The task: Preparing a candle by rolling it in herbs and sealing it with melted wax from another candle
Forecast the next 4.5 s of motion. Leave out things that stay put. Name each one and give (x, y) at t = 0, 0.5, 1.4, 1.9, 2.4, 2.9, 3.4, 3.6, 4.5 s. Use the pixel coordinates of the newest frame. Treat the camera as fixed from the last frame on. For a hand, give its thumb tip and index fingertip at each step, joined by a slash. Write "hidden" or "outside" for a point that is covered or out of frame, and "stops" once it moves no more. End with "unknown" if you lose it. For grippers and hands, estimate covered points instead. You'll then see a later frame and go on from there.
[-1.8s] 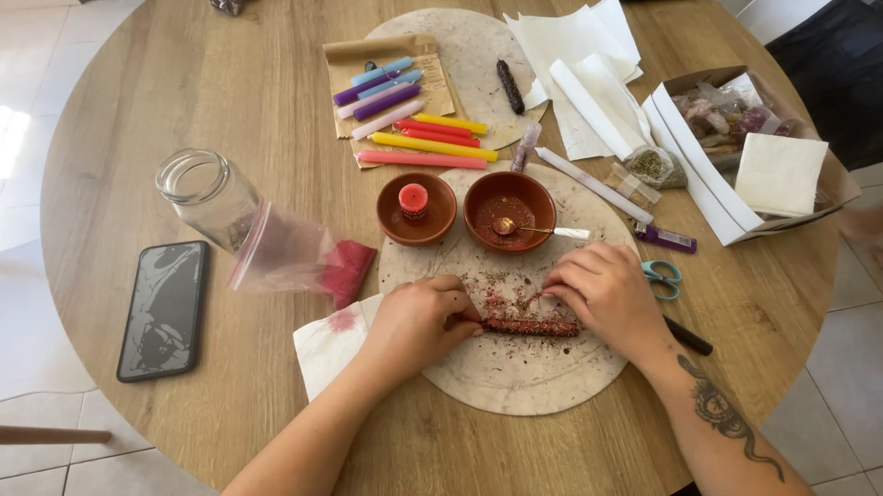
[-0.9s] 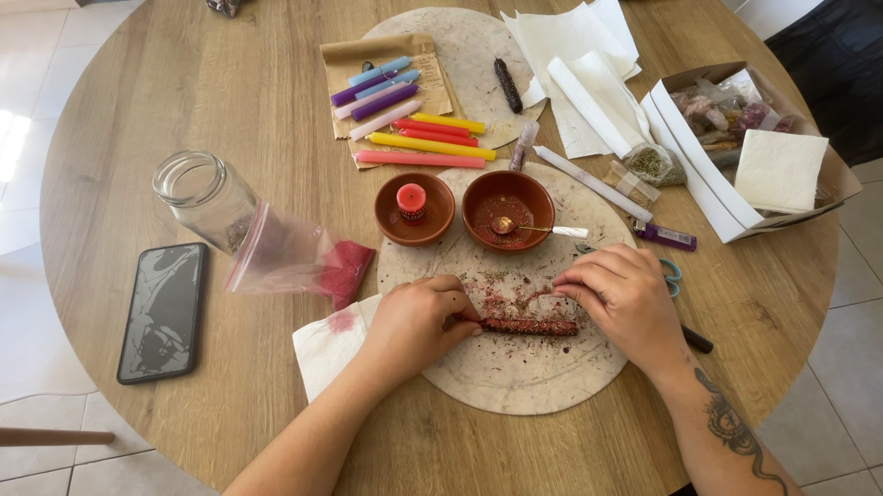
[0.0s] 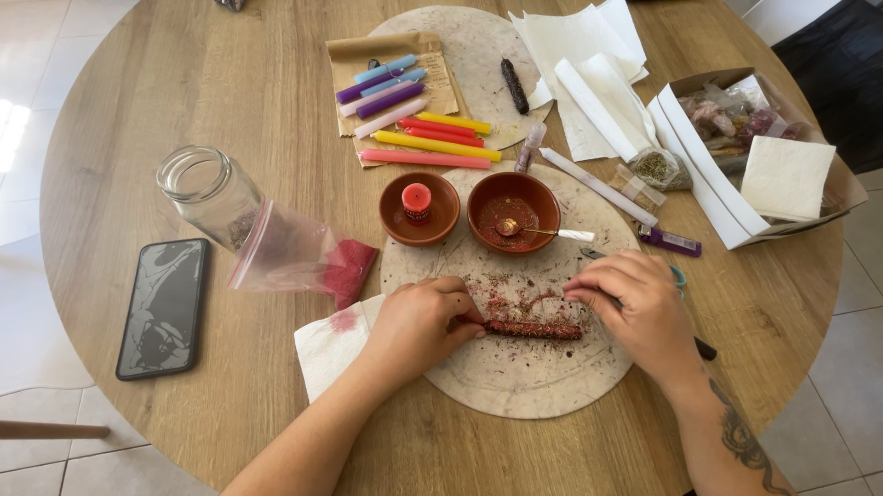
long black taper candle: (702, 349) (702, 349) (702, 349) (702, 349) (702, 349) (651, 314) (656, 282) (579, 237) (411, 190)
herb-coated candle: (534, 329) (519, 328) (508, 328) (523, 328) (531, 329) (533, 329) (533, 331) (531, 331) (523, 330)
right hand: (572, 289)/(573, 286) (513, 321)/(516, 310) (492, 318)/(493, 310) (545, 319)/(545, 308) (585, 334)/(587, 323) (649, 331)/(668, 307) (659, 298)/(669, 270) (593, 254)/(599, 222) (479, 191)/(463, 175)

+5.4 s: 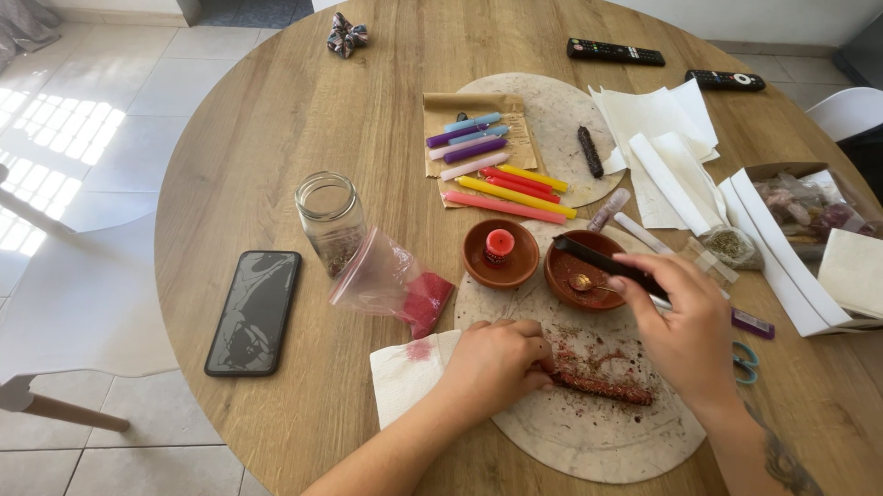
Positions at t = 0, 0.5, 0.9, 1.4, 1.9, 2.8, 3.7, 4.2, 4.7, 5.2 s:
long black taper candle: (614, 267) (584, 331) (474, 252) (475, 252) (463, 255) (468, 257) (434, 246) stops
short red candle with label: (499, 247) (499, 247) (499, 247) (499, 247) (499, 247) (499, 247) (499, 247) (497, 247) (504, 238) (518, 226)
left hand: (550, 387)/(543, 368) (573, 340)/(584, 324) (449, 247)/(474, 262) (446, 244)/(470, 262) (456, 248)/(454, 275) (447, 255)/(462, 280) (435, 248)/(455, 275) stops
right hand: (615, 288)/(617, 263) (584, 363)/(582, 334) (745, 364)/(740, 350) (735, 370)/(737, 347) (736, 366)/(738, 348) (781, 349)/(784, 351) (503, 276)/(499, 232) (496, 273)/(495, 233) (501, 266)/(504, 228) (521, 250)/(522, 213)

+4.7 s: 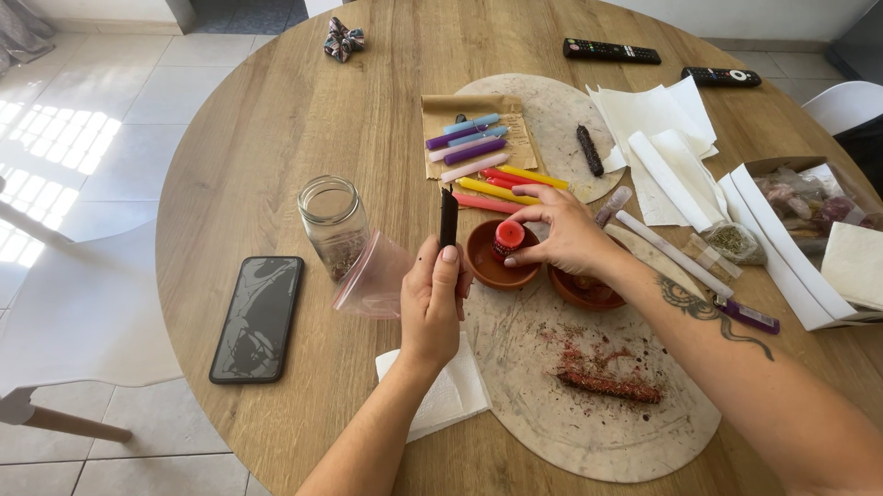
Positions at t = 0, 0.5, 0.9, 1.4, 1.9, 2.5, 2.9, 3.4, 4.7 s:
short red candle with label: (508, 238) (522, 226) (519, 231) (509, 232) (509, 230) (531, 220) (540, 208) (536, 202) (525, 229)
right hand: (505, 267)/(507, 229) (525, 250)/(525, 213) (546, 226)/(532, 210) (501, 220)/(513, 209) (511, 209)/(509, 204) (523, 241)/(525, 218) (533, 223)/(526, 219) (527, 236)/(530, 190) (526, 251)/(522, 210)

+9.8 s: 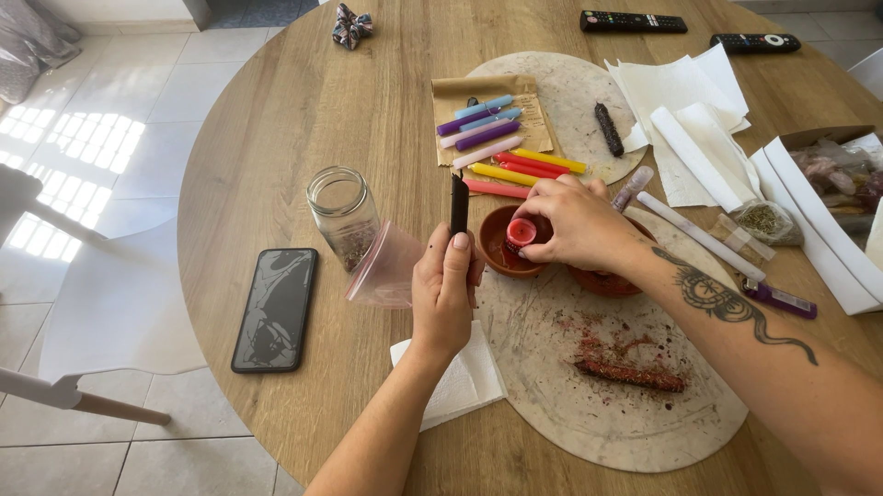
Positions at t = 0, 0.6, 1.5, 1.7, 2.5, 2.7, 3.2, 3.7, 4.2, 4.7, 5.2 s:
purple lighter: (780, 299) (780, 299) (786, 297) (857, 256) (550, 211) (555, 211) (573, 203) (550, 215) (542, 224) stops
right hand: (524, 254)/(520, 221) (530, 255)/(524, 209) (771, 307)/(776, 290) (848, 271)/(846, 244) (548, 211)/(575, 220) (552, 207)/(579, 219) (574, 185)/(566, 226) (546, 226)/(551, 200) (535, 235)/(542, 217) stops

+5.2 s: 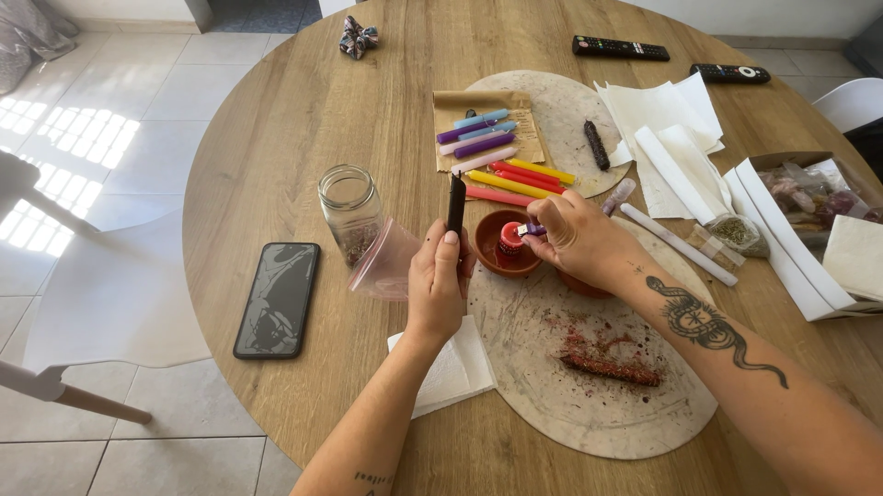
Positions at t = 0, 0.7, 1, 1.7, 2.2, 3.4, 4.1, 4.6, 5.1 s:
long black taper candle: (455, 230) (462, 235) (498, 248) (572, 309) (594, 225) (633, 250) (754, 393) (766, 385) (766, 382)
purple lighter: (534, 230) (595, 216) (727, 294) (724, 338) stops
left hand: (448, 233)/(467, 253) (460, 238)/(476, 259) (496, 254)/(500, 272) (590, 319)/(578, 301) (454, 229)/(481, 246) (506, 248)/(515, 267) (565, 365)/(560, 344) (567, 367)/(559, 348) (569, 364)/(557, 351)
right hand: (528, 241)/(538, 221) (582, 234)/(597, 213) (715, 308)/(731, 274) (562, 357)/(585, 296) (596, 232)/(596, 211) (634, 256)/(639, 234) (774, 398)/(751, 382) (793, 387)/(749, 373) (784, 381)/(746, 366)

